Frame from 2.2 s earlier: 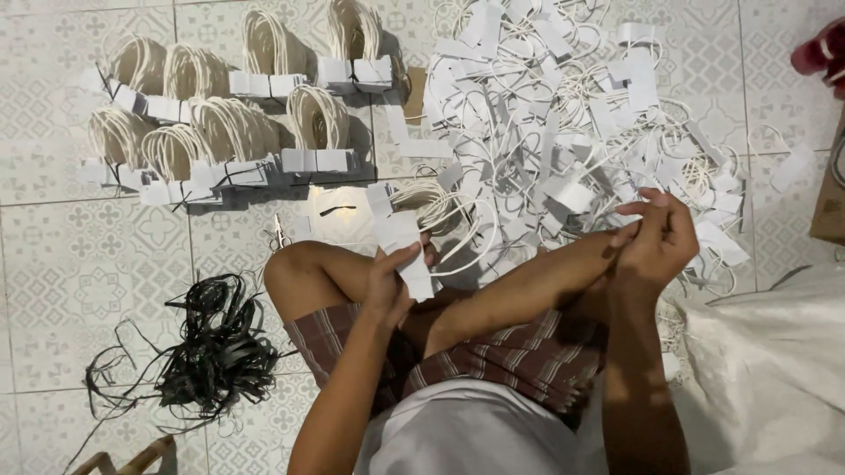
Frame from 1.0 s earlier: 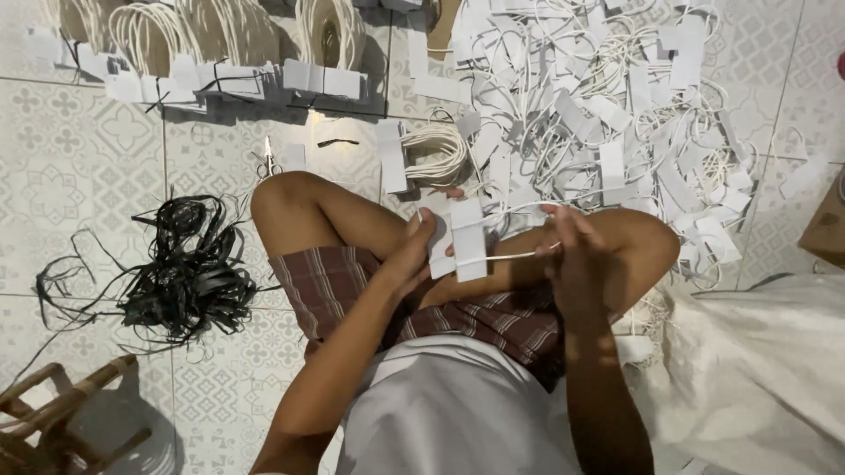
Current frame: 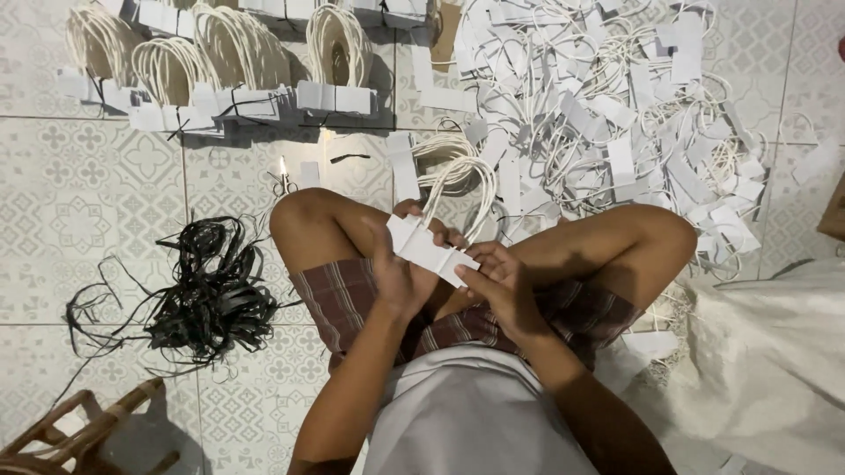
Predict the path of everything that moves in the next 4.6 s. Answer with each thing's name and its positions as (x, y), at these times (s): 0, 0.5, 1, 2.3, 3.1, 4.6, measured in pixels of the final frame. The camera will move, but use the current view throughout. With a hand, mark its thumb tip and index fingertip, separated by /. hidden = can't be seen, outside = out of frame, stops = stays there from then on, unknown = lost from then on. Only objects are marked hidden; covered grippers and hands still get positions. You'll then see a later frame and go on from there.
stack of white paper bag handles: (444, 230) (444, 228) (468, 252) (423, 241) (449, 228) (458, 235)
left hand: (363, 221)/(415, 210) (387, 220)/(408, 229) (387, 238)/(431, 254) (385, 215)/(403, 209) (430, 210)/(446, 219) (408, 213)/(434, 233)
right hand: (457, 269)/(467, 257) (475, 267)/(475, 252) (562, 269)/(513, 225) (565, 208)/(549, 201) (485, 256)/(510, 225) (538, 228)/(513, 207)

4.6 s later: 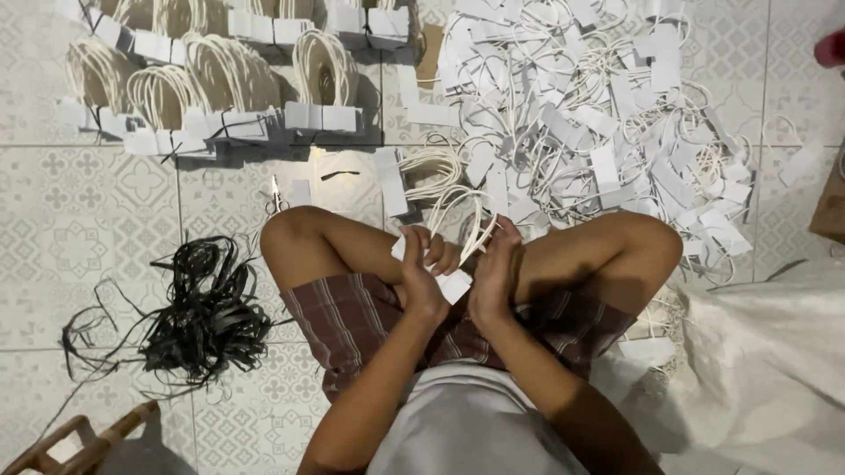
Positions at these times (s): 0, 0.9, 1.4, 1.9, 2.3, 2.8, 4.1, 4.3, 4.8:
stack of white paper bag handles: (446, 245) (419, 247) (427, 252) (458, 242) (476, 244) (481, 251) (460, 242) (455, 248) (463, 270)
tangled white bag handles: hidden hidden (588, 162) (586, 186) (563, 189) (524, 216) hidden hidden hidden
left hand: (396, 225)/(422, 244) (387, 219)/(398, 234) (394, 221)/(404, 239) (450, 215)/(447, 228) (491, 225)/(483, 214) (502, 231)/(493, 228) (462, 246)/(452, 217) (435, 219)/(428, 205) (418, 233)/(432, 232)
right hand: (524, 235)/(501, 215) (501, 202)/(512, 181) (628, 148)/(611, 149) (635, 193)/(628, 175) (620, 200)/(612, 183) (555, 222)/(553, 204) (479, 266)/(490, 248) (447, 309)/(454, 285) (454, 315)/(454, 314)

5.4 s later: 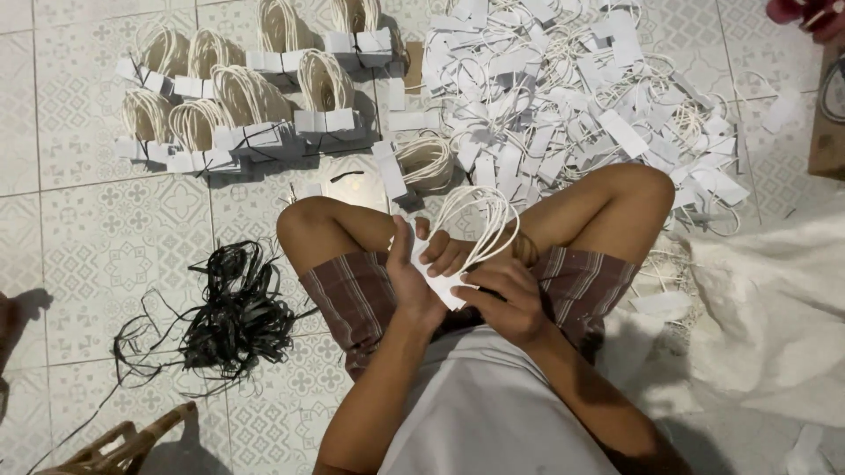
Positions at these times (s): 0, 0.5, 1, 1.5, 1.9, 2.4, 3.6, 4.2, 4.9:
stack of white paper bag handles: (454, 251) (463, 276) (445, 258) (464, 256) (426, 225) (408, 196) (480, 169) (486, 186) (486, 178)
tangled white bag handles: hidden hidden hidden hidden hidden (505, 133) (539, 120) (537, 119) (523, 123)
left hand: (387, 217)/(414, 236) (405, 243)/(425, 253) (377, 244)/(397, 268) (386, 238)/(421, 268) (356, 208)/(391, 233) (375, 180)/(386, 192) (500, 184)/(473, 144) (493, 174)/(497, 164) (474, 141)/(488, 154)
right hand: (456, 284)/(454, 290) (483, 327)/(469, 325) (590, 307)/(546, 253) (561, 255)/(527, 219) (507, 176)/(513, 168) (489, 143)/(510, 143) (578, 147)/(558, 156) (576, 143)/(553, 150) (575, 146)/(561, 138)

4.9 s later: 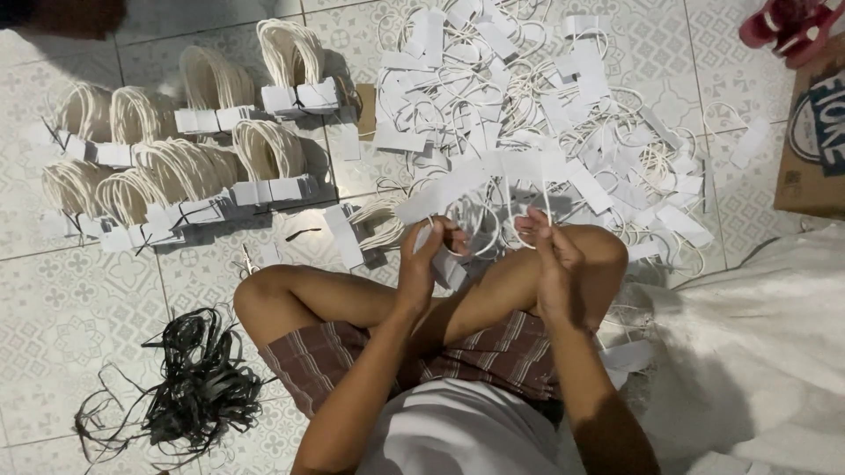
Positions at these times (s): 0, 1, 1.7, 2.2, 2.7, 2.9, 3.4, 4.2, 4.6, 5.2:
stack of white paper bag handles: (452, 257) (440, 283) (432, 282) (413, 266) (437, 286) (433, 289) (403, 284) (420, 283) (430, 284) (439, 279)
tangled white bag handles: (488, 195) (479, 225) (442, 261) hidden hidden hidden hidden hidden hidden hidden
white cord handle with paper tab: hidden hidden hidden hidden hidden hidden hidden (556, 189) (572, 200) (509, 280)
left hand: (436, 220)/(453, 228) (450, 280)/(443, 243) (415, 267)/(424, 245) (376, 248)/(380, 228) (393, 267)/(415, 278) (386, 267)/(406, 282) (362, 266)/(373, 284) (384, 260)/(387, 279) (413, 256)/(414, 272) (457, 280)/(457, 238)
right hand: (544, 224)/(531, 207) (539, 231)/(521, 240) (474, 244)/(478, 223) (418, 300)/(420, 279) (487, 321)/(466, 266) (491, 317)/(458, 277) (517, 195)/(522, 197) (572, 168)/(560, 174) (622, 201)/(603, 199) (559, 248)/(544, 249)

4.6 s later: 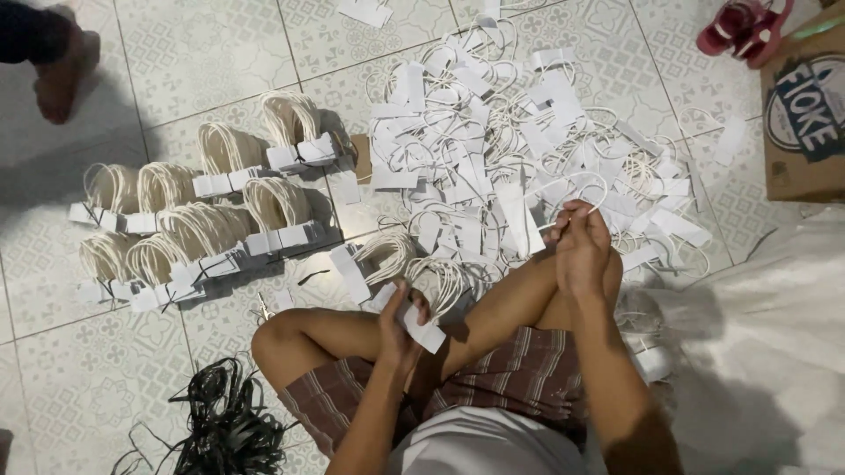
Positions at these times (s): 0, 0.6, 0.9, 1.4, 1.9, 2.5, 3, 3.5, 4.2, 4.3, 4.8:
stack of white paper bag handles: (420, 303) (424, 295) (430, 302) (407, 311) (414, 302) (407, 298) (437, 332) (440, 341) (435, 333) (419, 319) (408, 293)
white cord handle with paper tab: (541, 211) (493, 291) (484, 315) (553, 255) (453, 289) hidden hidden hidden hidden hidden hidden
white cord handle with paper tab: hidden (487, 317) (452, 341) (432, 286) hidden hidden hidden hidden hidden hidden hidden
left hand: (401, 279)/(404, 294) (439, 294)/(437, 256) (432, 301)/(436, 282) (405, 296)/(411, 276) (395, 289)/(392, 265) (389, 283)/(375, 265) (434, 340)/(435, 323) (423, 339)/(446, 312) (391, 328)/(413, 280) (366, 307)/(398, 285) (362, 280)/(387, 306)
right hand: (586, 207)/(568, 207) (533, 255)/(521, 259) (509, 264)/(488, 264) (608, 242)/(593, 226) (487, 265)/(493, 233) (447, 300)/(475, 249) (460, 315)/(460, 261) (473, 309)/(443, 297) (478, 302)/(442, 287) (447, 304)/(441, 270) (469, 299)/(445, 258)

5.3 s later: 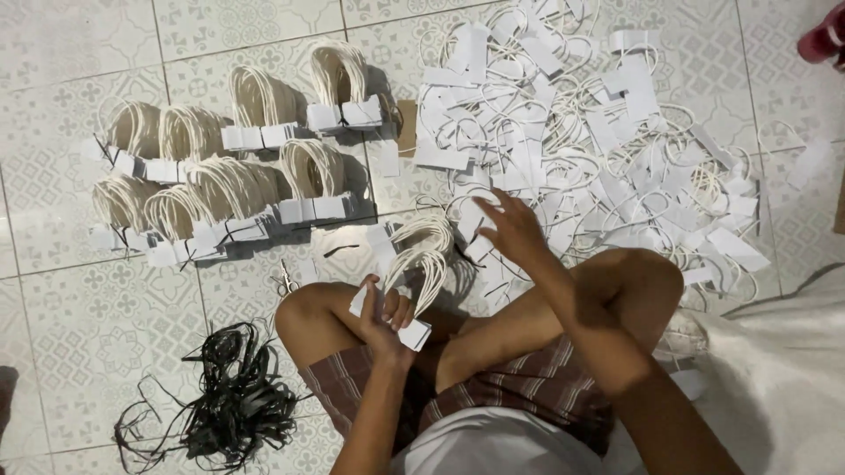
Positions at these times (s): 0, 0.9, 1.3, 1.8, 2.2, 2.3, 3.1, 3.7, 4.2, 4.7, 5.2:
stack of white paper bag handles: (404, 293) (406, 293) (422, 302) (440, 324) (435, 331) (436, 329) (444, 303) (436, 309) (430, 313) (423, 305) (428, 310)
white cord handle with paper tab: hidden (517, 217) (536, 231) (496, 295) (479, 322) (480, 319) (490, 322) (506, 311) (476, 313) (465, 312) (451, 303)
left hand: (364, 284)/(374, 279) (370, 278)/(376, 276) (394, 279)/(407, 271) (468, 329)/(432, 288) (468, 323)/(433, 291) (469, 325)/(437, 293) (470, 319)/(455, 292) (429, 284)/(430, 269) (443, 304)/(435, 276) (431, 295)/(423, 266) (439, 310)/(418, 273)
right hand: (481, 231)/(475, 199) (536, 197)/(523, 193) (560, 210)/(573, 184) (510, 290)/(528, 265) (494, 310)/(514, 291) (493, 310)/(510, 292) (469, 334)/(463, 322) (479, 349)/(475, 316) (460, 346)/(458, 307) (447, 340)/(485, 290) (465, 324)/(518, 272)

